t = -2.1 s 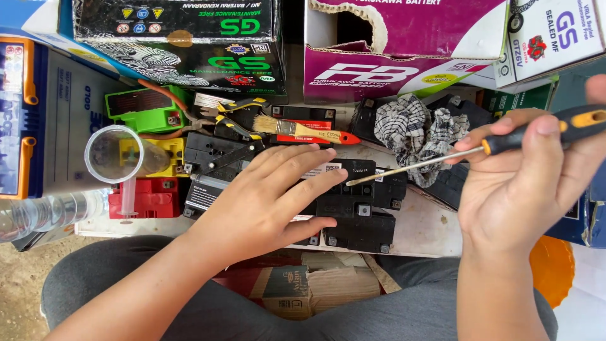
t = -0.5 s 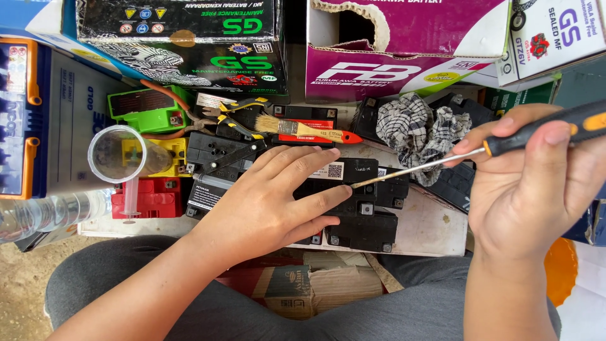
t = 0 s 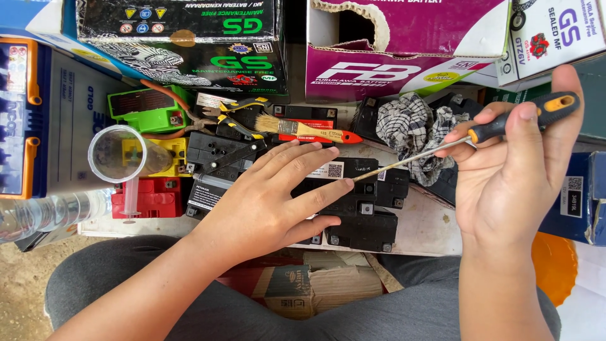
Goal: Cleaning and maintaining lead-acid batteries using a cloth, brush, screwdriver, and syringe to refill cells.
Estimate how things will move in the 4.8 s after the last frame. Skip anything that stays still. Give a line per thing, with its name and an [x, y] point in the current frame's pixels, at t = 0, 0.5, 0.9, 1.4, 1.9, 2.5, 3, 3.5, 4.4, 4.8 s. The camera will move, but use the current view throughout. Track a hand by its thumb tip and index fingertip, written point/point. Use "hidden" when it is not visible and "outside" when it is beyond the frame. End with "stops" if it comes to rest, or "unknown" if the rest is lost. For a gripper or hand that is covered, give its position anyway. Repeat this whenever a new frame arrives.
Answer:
screwdriver with black and orange handle: [473, 136] [458, 138] [438, 139] [431, 141] [431, 142] [433, 141] [456, 140] [511, 159] [508, 141] [515, 153]
left hand: [342, 218]/[348, 183] [340, 207]/[345, 178] [321, 181]/[325, 179] [220, 123]/[221, 123] [208, 148]/[223, 149] [206, 150]/[227, 150] [253, 124]/[260, 110] [352, 219]/[355, 176] [352, 216]/[367, 191] [353, 215]/[366, 193]
right hand: [521, 107]/[559, 70] [504, 113]/[528, 80] [478, 118]/[496, 92] [472, 120]/[489, 95] [472, 120]/[490, 94] [475, 119]/[493, 94] [503, 118]/[531, 86] [596, 142]/[565, 149] [578, 113]/[576, 116] [599, 136]/[571, 138]

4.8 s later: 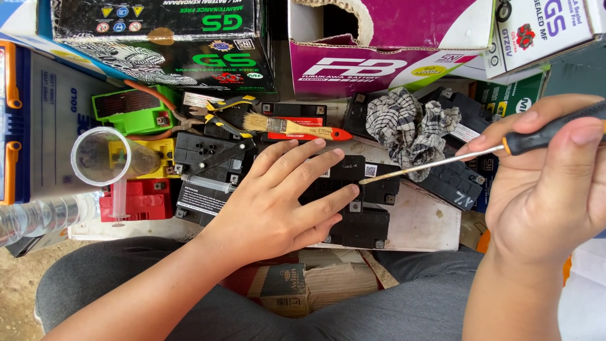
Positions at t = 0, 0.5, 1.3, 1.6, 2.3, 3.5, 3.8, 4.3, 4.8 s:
screwdriver with black and orange handle: [502, 146] [492, 133] [447, 130] [434, 130] [426, 133] [451, 131] [473, 126] [483, 117] [390, 137]
left hand: [341, 212]/[353, 190] [341, 213]/[355, 190] [325, 190]/[330, 181] [311, 172]/[311, 167] [199, 150]/[207, 155] [203, 151]/[216, 157] [219, 135]/[234, 118] [248, 134]/[264, 111] [187, 115]/[219, 94]
right hand: [584, 126]/[557, 130] [557, 101]/[563, 85] [487, 101]/[500, 80] [473, 103]/[483, 85] [462, 108]/[477, 88] [493, 105]/[507, 89] [536, 106]/[539, 87] [538, 98]/[550, 87] [374, 147]/[379, 122]

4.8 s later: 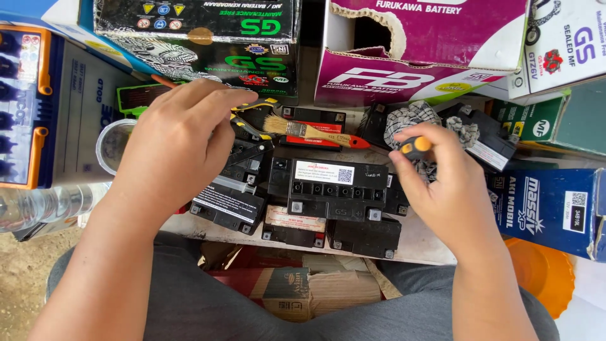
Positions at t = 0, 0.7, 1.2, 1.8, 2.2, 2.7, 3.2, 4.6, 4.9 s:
screwdriver with black and orange handle: [411, 149] [411, 139] [396, 129] [340, 118] stops
clear plastic syringe: [136, 186] [136, 186] [136, 186] [136, 186] [136, 186] [136, 186] [140, 187] [326, 227] [350, 205]
left hand: [218, 114]/[252, 95] [191, 108]/[216, 89] [260, 167]/[282, 143] [265, 178]/[282, 155] [235, 204]/[232, 197] [161, 220]/[156, 203] [163, 217]/[164, 199] [340, 247]/[347, 210] [346, 237]/[365, 179]
right hand: [397, 157]/[405, 134] [397, 144]/[410, 112] [399, 146]/[423, 98] [393, 144]/[405, 114] [412, 135]/[421, 109] [407, 159]/[432, 143] [320, 219]/[319, 219] [356, 246]/[348, 181] [395, 215]/[362, 172]

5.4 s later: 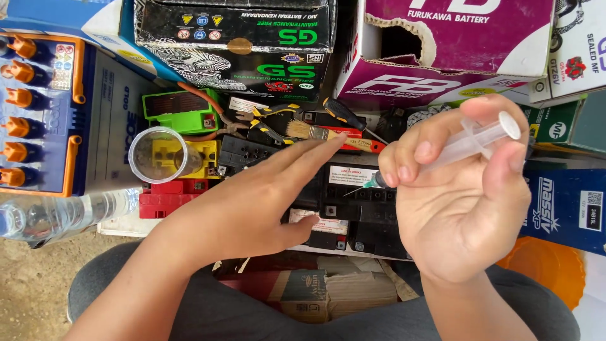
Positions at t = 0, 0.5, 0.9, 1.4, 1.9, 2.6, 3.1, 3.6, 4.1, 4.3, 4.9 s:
clear plastic syringe: [454, 149] [449, 150] [423, 145] [399, 151] [351, 169] [357, 163] [352, 170] [349, 168] [356, 166] [352, 168] [333, 170]
left hand: [311, 224]/[343, 136] [331, 227]/[337, 150] [332, 226]/[337, 160] [335, 229]/[340, 161] [326, 229]/[331, 161] [328, 231]/[330, 159] [327, 229]/[327, 165] [328, 229]/[324, 172] [328, 229]/[334, 158] [328, 229]/[333, 160] [320, 193]/[341, 161]
right hand: [517, 146]/[468, 112] [504, 146]/[464, 124] [464, 141]/[431, 126] [438, 149]/[409, 122] [383, 172]/[364, 148] [381, 164]/[355, 155] [369, 171]/[339, 167] [369, 168]/[337, 167] [379, 167]/[346, 166] [378, 167]/[342, 169] [349, 168]/[331, 147]

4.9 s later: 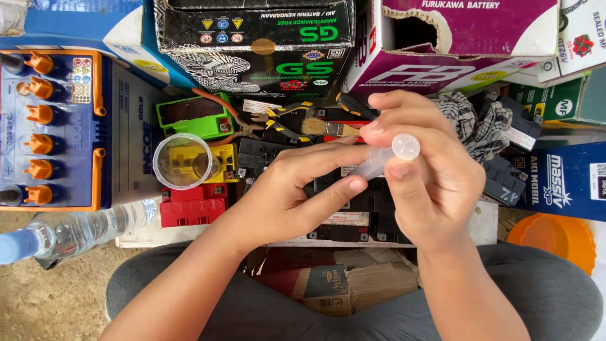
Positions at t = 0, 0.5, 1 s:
right hand: [399, 158]/[371, 140] [399, 135]/[384, 116] [395, 132]/[384, 114]

